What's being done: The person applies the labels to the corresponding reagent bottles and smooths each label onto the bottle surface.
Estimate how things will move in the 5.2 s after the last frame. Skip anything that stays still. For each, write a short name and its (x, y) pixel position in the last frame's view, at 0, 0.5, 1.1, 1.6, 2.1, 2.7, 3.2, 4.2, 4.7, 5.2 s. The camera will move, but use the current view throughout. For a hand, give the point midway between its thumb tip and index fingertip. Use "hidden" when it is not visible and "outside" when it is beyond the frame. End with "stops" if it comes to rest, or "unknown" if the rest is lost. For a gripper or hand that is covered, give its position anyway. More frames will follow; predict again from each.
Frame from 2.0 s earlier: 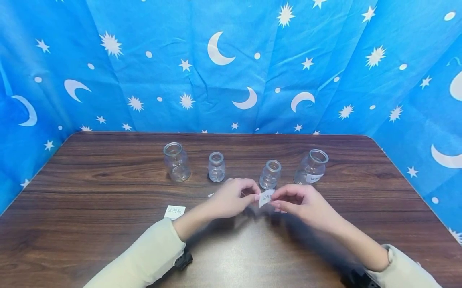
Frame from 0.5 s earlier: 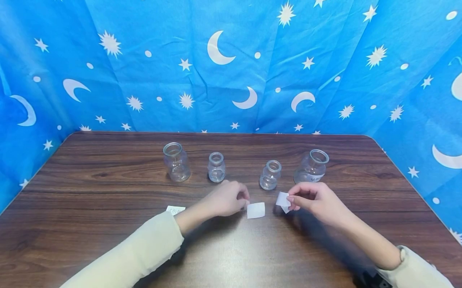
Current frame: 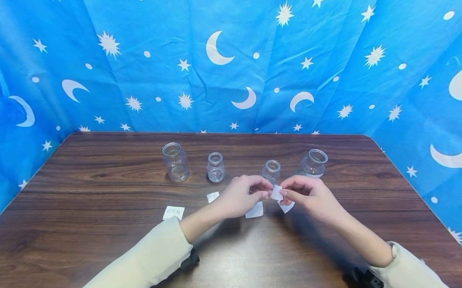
white handwritten label: (276, 193) (270, 190) (271, 191) (271, 189) (271, 188) (271, 187) (271, 186) stops
left hand: (273, 192) (273, 191) (268, 189) (268, 186) (267, 184) (265, 182) (265, 179) stops
right hand: (283, 192) (277, 192) (281, 193) (281, 190) (282, 189) (283, 188) (283, 186) (281, 184) (281, 180) (280, 179)

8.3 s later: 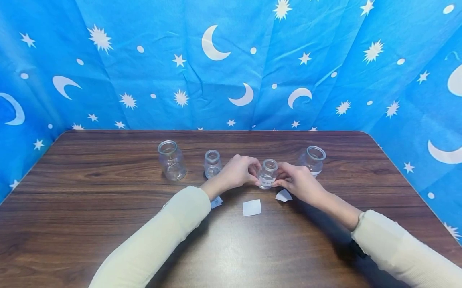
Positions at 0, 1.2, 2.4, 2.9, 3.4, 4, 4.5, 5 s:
left hand: (264, 177) (263, 176) (239, 190) (212, 193) (213, 193) (213, 195) (212, 197) (211, 198)
right hand: (276, 179) (275, 179) (278, 184) (252, 192) (228, 199) (224, 198) stops

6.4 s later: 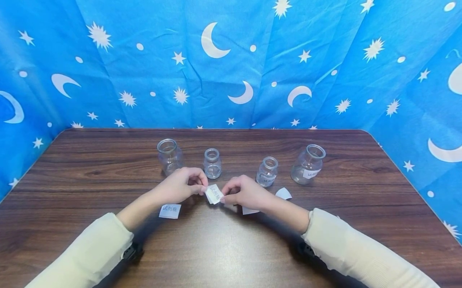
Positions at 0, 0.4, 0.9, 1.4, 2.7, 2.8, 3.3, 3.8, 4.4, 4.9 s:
white handwritten label: (214, 194) (218, 190) (219, 187) (219, 189) (227, 197) (228, 197) (229, 189) (225, 186) (220, 184) (215, 178)
white label backing paper: (212, 201) (217, 198) (219, 194) (217, 196) (215, 200) stops
left hand: (209, 188) (212, 190) (212, 190) (211, 192) (208, 198) (209, 199) (218, 192) (223, 193) (216, 188) (211, 179)
right hand: (225, 200) (229, 192) (231, 185) (232, 186) (237, 188) (238, 189) (237, 184) (234, 182) (232, 183) (227, 178)

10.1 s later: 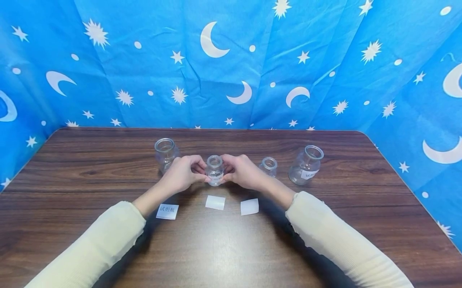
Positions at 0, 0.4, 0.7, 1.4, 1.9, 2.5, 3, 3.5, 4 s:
left hand: (212, 175) (212, 174) (212, 175) (211, 177) (212, 177) (211, 177) (211, 173) (192, 192) (170, 208)
right hand: (220, 173) (221, 174) (221, 173) (221, 174) (221, 174) (220, 171) (219, 168) (225, 169) (203, 190)

